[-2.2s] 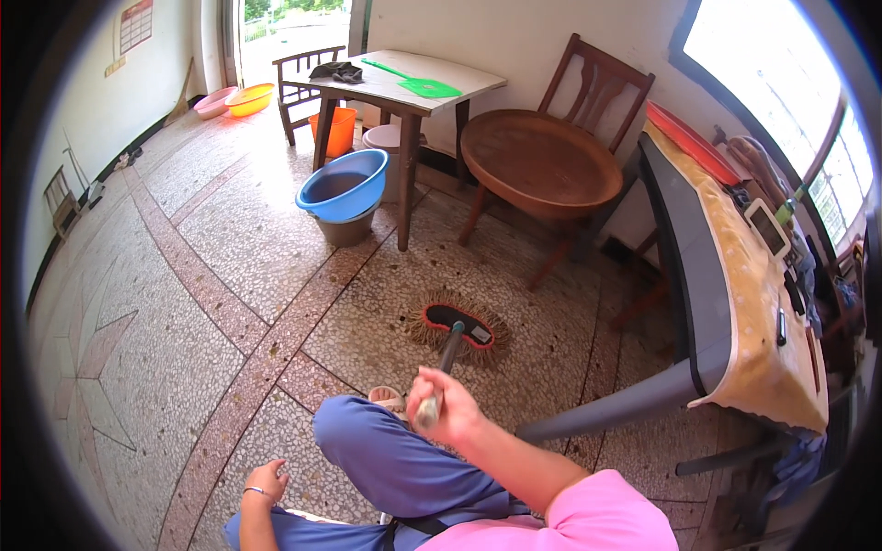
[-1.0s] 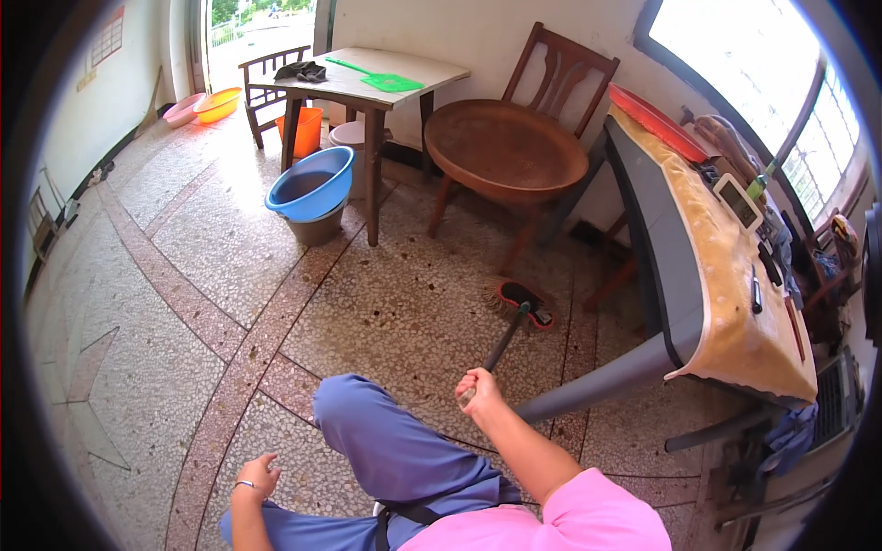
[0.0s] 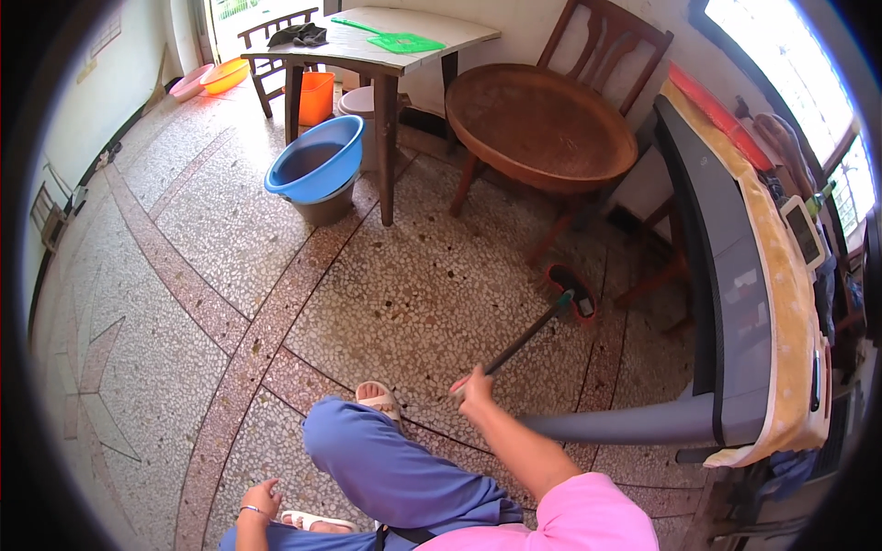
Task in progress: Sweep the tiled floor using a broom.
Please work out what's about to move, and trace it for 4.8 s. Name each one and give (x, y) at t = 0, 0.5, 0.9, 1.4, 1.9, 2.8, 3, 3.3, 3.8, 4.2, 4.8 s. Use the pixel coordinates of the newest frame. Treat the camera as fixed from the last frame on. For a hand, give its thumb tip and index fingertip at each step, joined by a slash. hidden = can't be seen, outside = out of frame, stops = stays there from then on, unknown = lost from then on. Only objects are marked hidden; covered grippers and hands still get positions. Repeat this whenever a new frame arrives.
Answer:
fringed mop broom with metal handle: (565, 300) (593, 273) (515, 349) (426, 269) (401, 264) (343, 297) (317, 348) (260, 313) (238, 349) (213, 375) (195, 443)
left hand: (282, 496)/(275, 481) (291, 507)/(283, 491) (288, 499)/(282, 483) (284, 507)/(277, 491) (286, 509)/(279, 494) (286, 503)/(279, 487) (290, 499)/(283, 483) (288, 496)/(281, 479) (280, 507)/(271, 491) (284, 508)/(276, 491) (263, 514)/(255, 502)
right hand: (483, 361)/(478, 369) (556, 331)/(554, 329) (382, 391)/(371, 397) (324, 319)/(321, 323) (336, 367)/(336, 371) (439, 431)/(444, 433) (470, 474)/(474, 475) (383, 398)/(393, 400) (372, 406)/(364, 376) (335, 392)/(320, 368) (313, 466)/(294, 436)

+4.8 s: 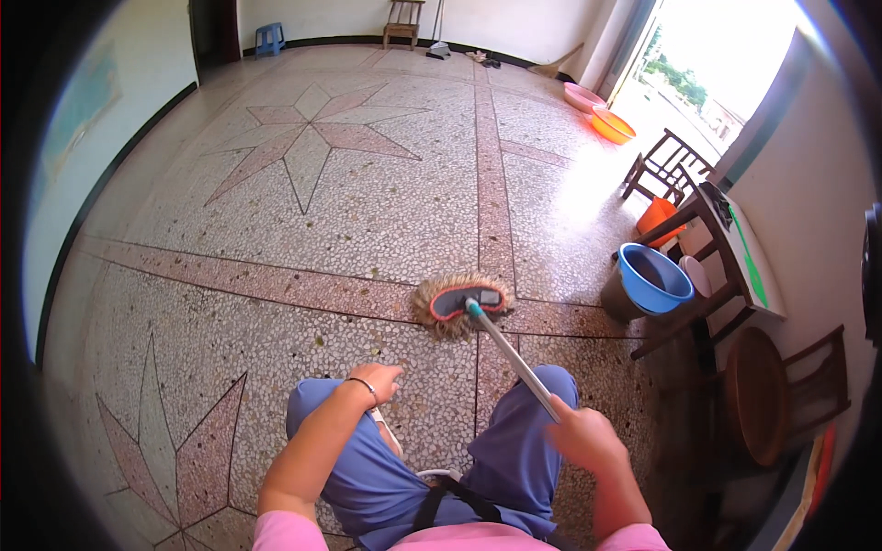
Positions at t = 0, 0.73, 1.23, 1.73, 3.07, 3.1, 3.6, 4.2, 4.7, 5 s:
fringed mop broom with metal handle: (475, 310) (411, 265) (386, 316) (365, 251) (276, 306) (283, 302) (351, 290) (378, 224) (440, 227) (468, 211)
left hand: (399, 386)/(400, 372) (385, 381)/(386, 366) (426, 387)/(430, 371) (374, 379)/(377, 367) (333, 401)/(335, 403) (335, 401)/(336, 404) (371, 438)/(363, 435) (359, 338)/(355, 328) (382, 334)/(374, 318) (408, 301)/(401, 282)
right hand: (556, 426)/(558, 399) (461, 383)/(465, 354) (519, 433)/(514, 400) (442, 362)/(435, 335) (365, 434)/(342, 409) (379, 440)/(353, 421) (404, 400)/(404, 395) (393, 414)/(390, 414) (405, 396)/(399, 396) (406, 390)/(401, 387)

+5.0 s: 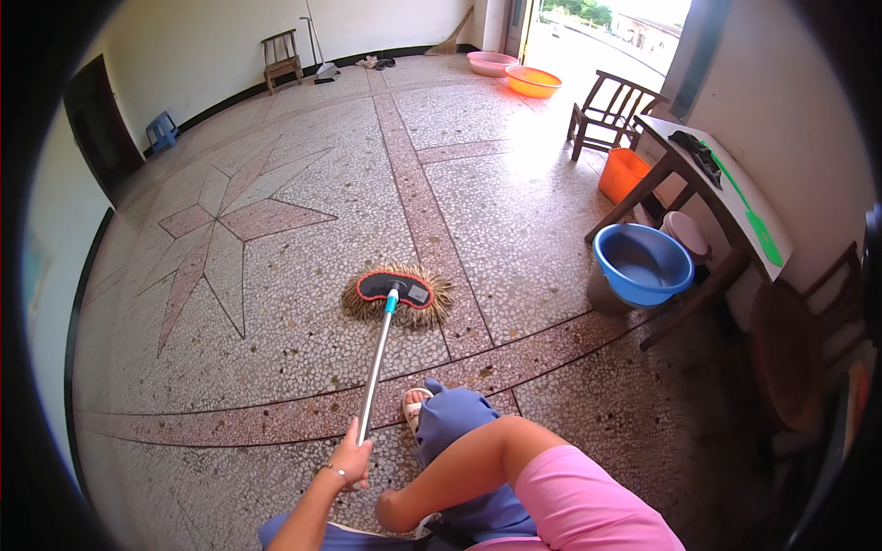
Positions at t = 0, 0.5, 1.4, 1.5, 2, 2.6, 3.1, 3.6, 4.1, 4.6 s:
fringed mop broom with metal handle: (391, 303) (475, 305) (499, 280) (495, 291) (521, 303) (550, 339) (554, 270) (548, 324) (534, 230) (487, 277)
left hand: (369, 447)/(354, 421) (410, 426)/(408, 406) (498, 397)/(501, 378) (464, 399)/(471, 372) (377, 410)/(375, 386) (377, 417)/(377, 393) (389, 407)/(389, 385) (398, 413)/(400, 390) (404, 401)/(404, 381) (408, 404)/(409, 385)
right hand: (411, 520)/(405, 515) (415, 510)/(400, 508) (513, 378)/(521, 358) (537, 409)/(544, 387) (546, 402)/(552, 387) (579, 470)/(585, 479) (561, 367)/(563, 391) (563, 466)/(573, 469) (541, 322)/(545, 329) (537, 330)/(540, 334)

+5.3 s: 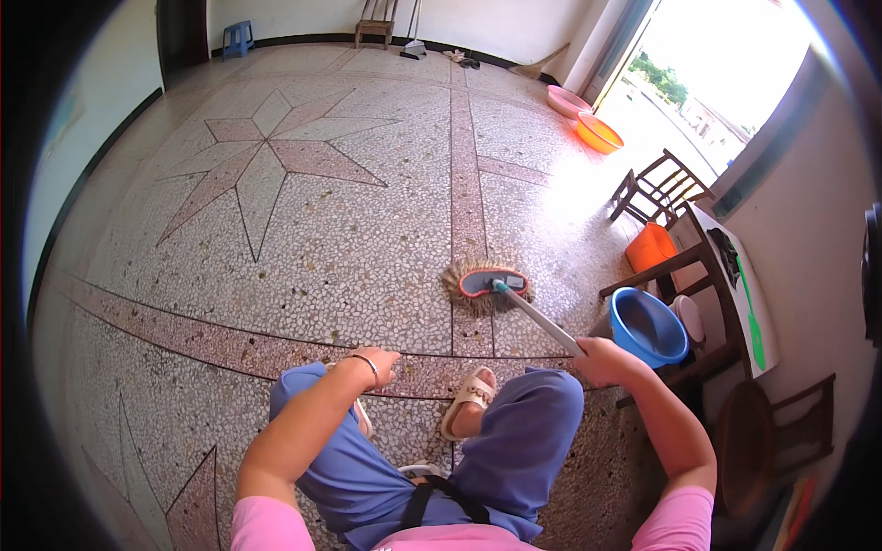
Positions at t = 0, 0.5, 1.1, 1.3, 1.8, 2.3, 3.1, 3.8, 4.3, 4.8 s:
fringed mop broom with metal handle: (500, 288) (446, 280) (436, 331) (426, 341) (375, 263) (375, 327) (345, 320) (295, 272) (303, 330) (250, 295)
left hand: (394, 377)/(396, 356) (399, 375)/(402, 355) (391, 379)/(394, 357) (395, 381)/(398, 359) (385, 364)/(382, 356) (390, 385)/(394, 363) (371, 381)/(374, 359) (385, 395)/(382, 389) (385, 448)/(386, 446) (341, 420)/(341, 413)
right hand: (576, 366)/(578, 362) (527, 381)/(527, 358) (572, 455)/(562, 419) (581, 452)/(566, 420) (434, 396)/(434, 366) (521, 435)/(519, 410) (507, 419)/(498, 394) (397, 368)/(390, 349) (461, 406)/(450, 384) (355, 383)/(346, 359)

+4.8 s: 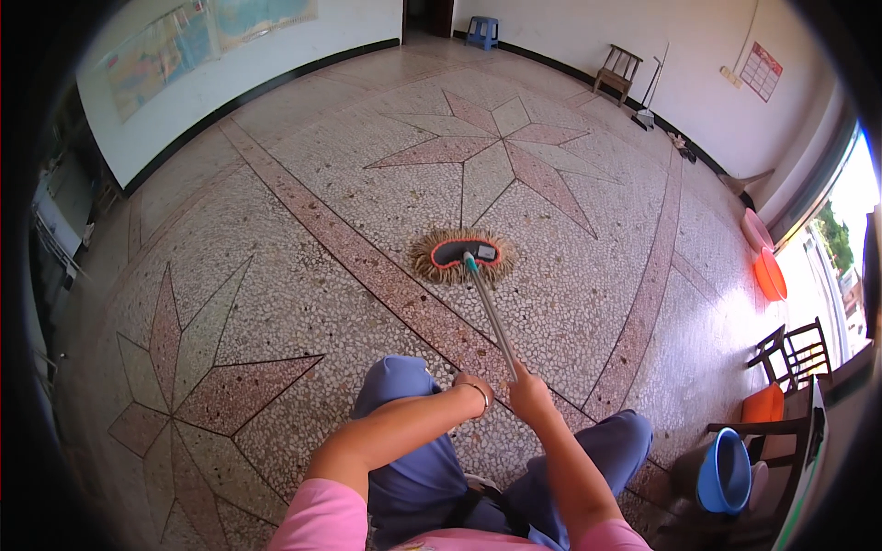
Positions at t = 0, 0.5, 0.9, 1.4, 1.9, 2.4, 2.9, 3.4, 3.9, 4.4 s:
fringed mop broom with metal handle: (471, 264) (466, 306) (446, 253) (440, 289) (398, 239) (396, 302) (357, 227) (357, 281) (307, 248) (349, 270)
left hand: (477, 408)/(478, 402) (512, 430)/(513, 424) (470, 406)/(470, 400) (439, 394)/(437, 391) (443, 367)/(448, 362) (462, 387)/(467, 379) (459, 383)/(463, 382) (427, 379)/(432, 371) (407, 361)/(410, 352) (420, 371)/(424, 363)
right hand: (517, 386)/(521, 363) (570, 416)/(568, 395) (502, 368)/(501, 347) (549, 375)/(545, 357) (468, 330)/(466, 311) (540, 378)/(528, 353) (431, 306)/(427, 291) (509, 308)/(490, 287) (402, 303)/(392, 290) (497, 291)/(482, 278)

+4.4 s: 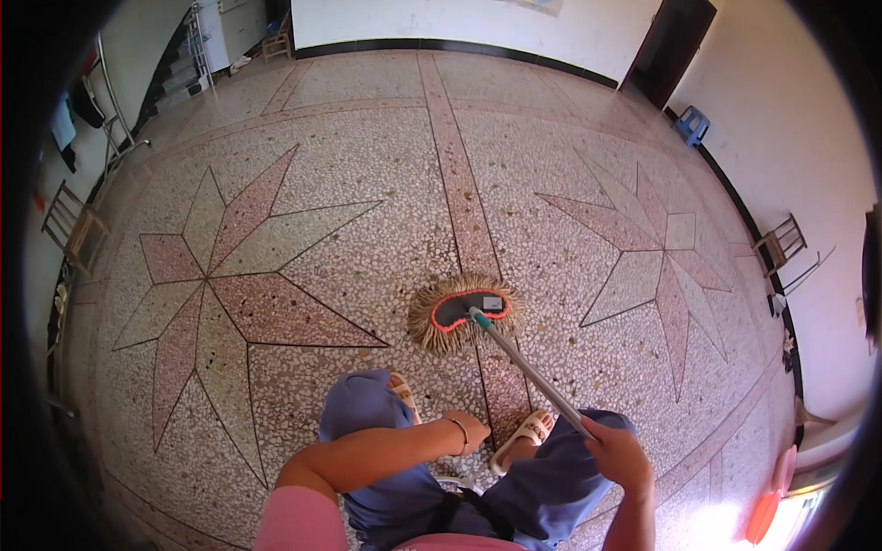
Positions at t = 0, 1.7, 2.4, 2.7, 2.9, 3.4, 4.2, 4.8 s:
fringed mop broom with metal handle: (480, 318) (372, 313) (366, 312) (372, 288) (391, 264) (396, 235) (419, 201) (423, 239)
left hand: (471, 443)/(478, 435) (418, 441)/(418, 441) (387, 434)/(402, 438) (390, 447)/(396, 455) (391, 407)/(393, 417) (394, 363)/(385, 346) (402, 292)/(392, 279) (389, 365)/(382, 346)
right hand: (593, 440)/(589, 418) (388, 357)/(387, 365) (386, 431)/(391, 445) (413, 449)/(418, 442) (428, 444)/(428, 435) (422, 409)/(418, 407) (421, 374)/(418, 369) (421, 388)/(417, 388)

